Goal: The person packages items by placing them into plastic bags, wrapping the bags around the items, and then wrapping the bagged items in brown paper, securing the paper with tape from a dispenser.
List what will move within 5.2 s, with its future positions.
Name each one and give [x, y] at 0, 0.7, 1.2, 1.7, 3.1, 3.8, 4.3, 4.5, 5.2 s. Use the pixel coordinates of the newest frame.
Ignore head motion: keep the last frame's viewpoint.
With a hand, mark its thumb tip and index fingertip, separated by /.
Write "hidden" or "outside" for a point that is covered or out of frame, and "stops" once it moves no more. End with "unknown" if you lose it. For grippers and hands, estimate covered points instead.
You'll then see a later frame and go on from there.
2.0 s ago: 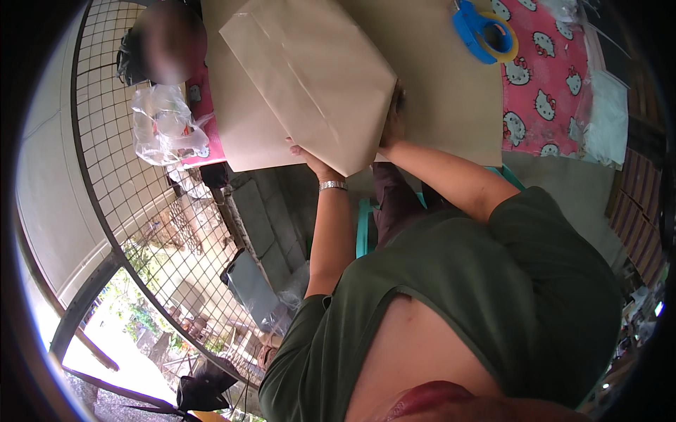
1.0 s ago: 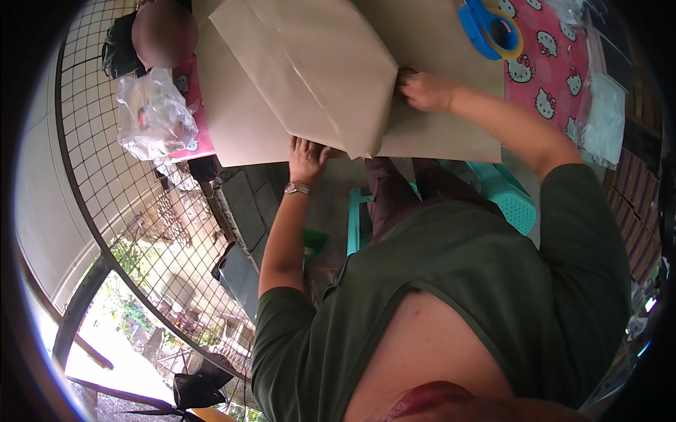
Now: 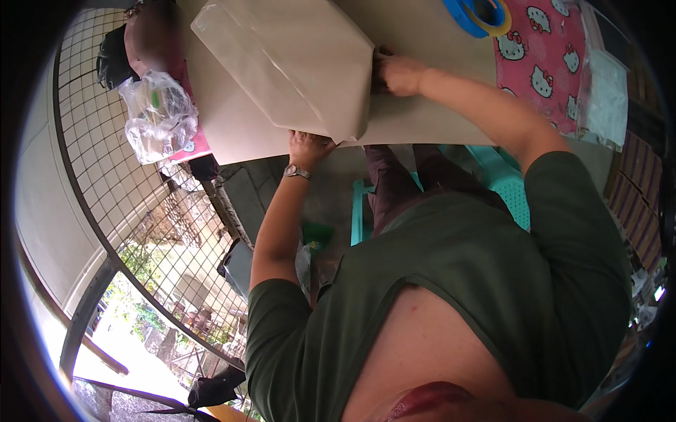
brown paper-wrapped package: [290, 58] [285, 54] [290, 58] [290, 62] [282, 56] [276, 47] [276, 45] [270, 42] [283, 42]
left hand: [337, 140]/[326, 120] [282, 104]/[295, 100] [292, 109]/[294, 104] [328, 124]/[334, 120] [308, 87]/[291, 65] [306, 104]/[309, 76] [331, 98]/[315, 58] [323, 87]/[320, 54] [332, 94]/[323, 55]
right hand: [378, 89]/[387, 82] [342, 58]/[349, 63] [353, 117]/[350, 120] [385, 92]/[379, 85] [330, 85]/[300, 57] [340, 71]/[306, 58] [341, 74]/[313, 59] [351, 59]/[327, 42] [367, 71]/[389, 41]

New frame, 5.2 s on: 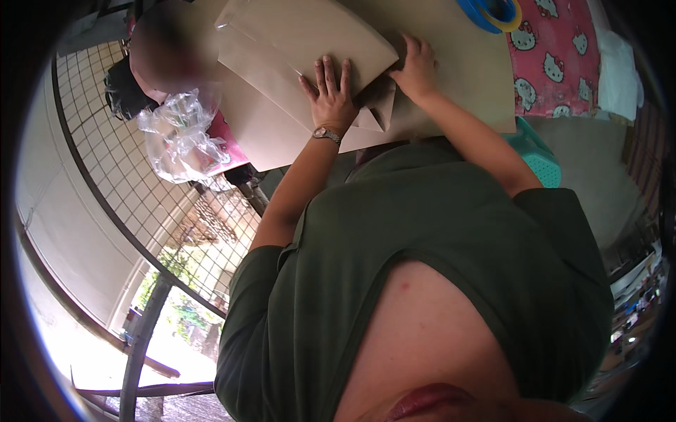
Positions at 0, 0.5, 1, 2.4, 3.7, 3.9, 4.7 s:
brown paper-wrapped package: [304, 51] [301, 49] [293, 56] [293, 60] [285, 48] [287, 41] [284, 55]
blue tape dispenser with tape roll: [489, 12] [489, 12] [489, 12] [489, 12] [298, 119] [291, 118] [368, 58]
left hand: [360, 95]/[347, 61] [359, 91]/[345, 59] [336, 97]/[331, 97] [326, 109]/[290, 125] [322, 95]/[294, 116] [325, 92]/[295, 113] [326, 97]/[301, 87]
right hand: [390, 71]/[408, 39] [363, 104]/[369, 114] [339, 102]/[334, 107] [325, 84]/[325, 71] [306, 116]/[277, 97] [296, 121]/[274, 111] [375, 52]/[368, 38]

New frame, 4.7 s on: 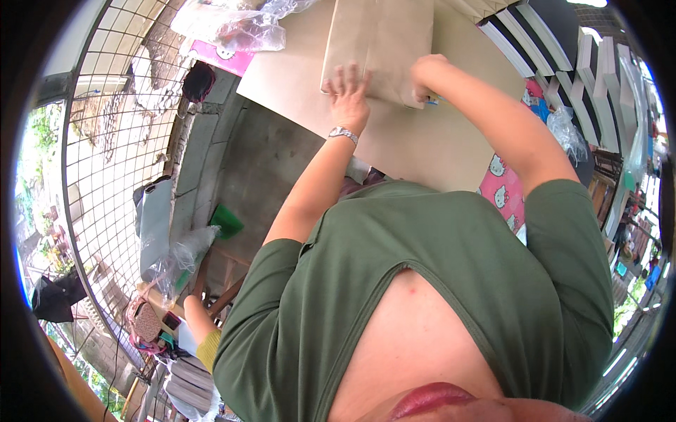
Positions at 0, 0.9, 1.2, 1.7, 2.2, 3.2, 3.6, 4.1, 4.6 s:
brown paper-wrapped package: [378, 42] [385, 33] [385, 33] [387, 32] [387, 38] [387, 34] [429, 52] [358, 69] [362, 53]
blue tape dispenser with tape roll: [431, 97] [420, 92] [402, 82] [368, 79] [434, 99] [494, 128] stops
left hand: [362, 92]/[360, 69] [374, 71]/[384, 80] [345, 69]/[343, 72] [358, 88]/[343, 65] [377, 96]/[360, 66] [342, 67]/[313, 55] [368, 90]/[357, 99] [336, 47]/[301, 35] [310, 50]/[300, 42]
right hand: [431, 99]/[432, 89] [423, 113]/[406, 80] [401, 97]/[380, 68] [361, 85]/[357, 71] [434, 106]/[436, 91] [416, 78]/[425, 83] [481, 78]/[463, 73] [384, 95]/[378, 93] [391, 93]/[386, 99]

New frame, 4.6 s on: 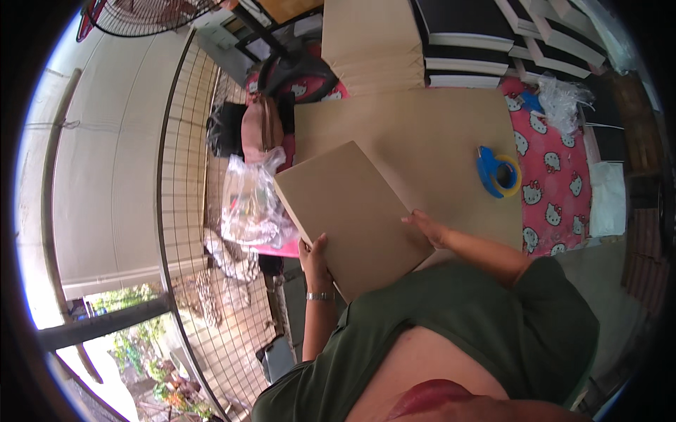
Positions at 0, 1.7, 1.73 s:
brown paper-wrapped package: [354, 219] [366, 17] [367, 15]
left hand: [322, 236]/[314, 229] [314, 29]/[318, 36] [313, 27]/[318, 34]
right hand: [403, 217]/[406, 216] [463, 103]/[463, 97] [474, 125]/[474, 117]

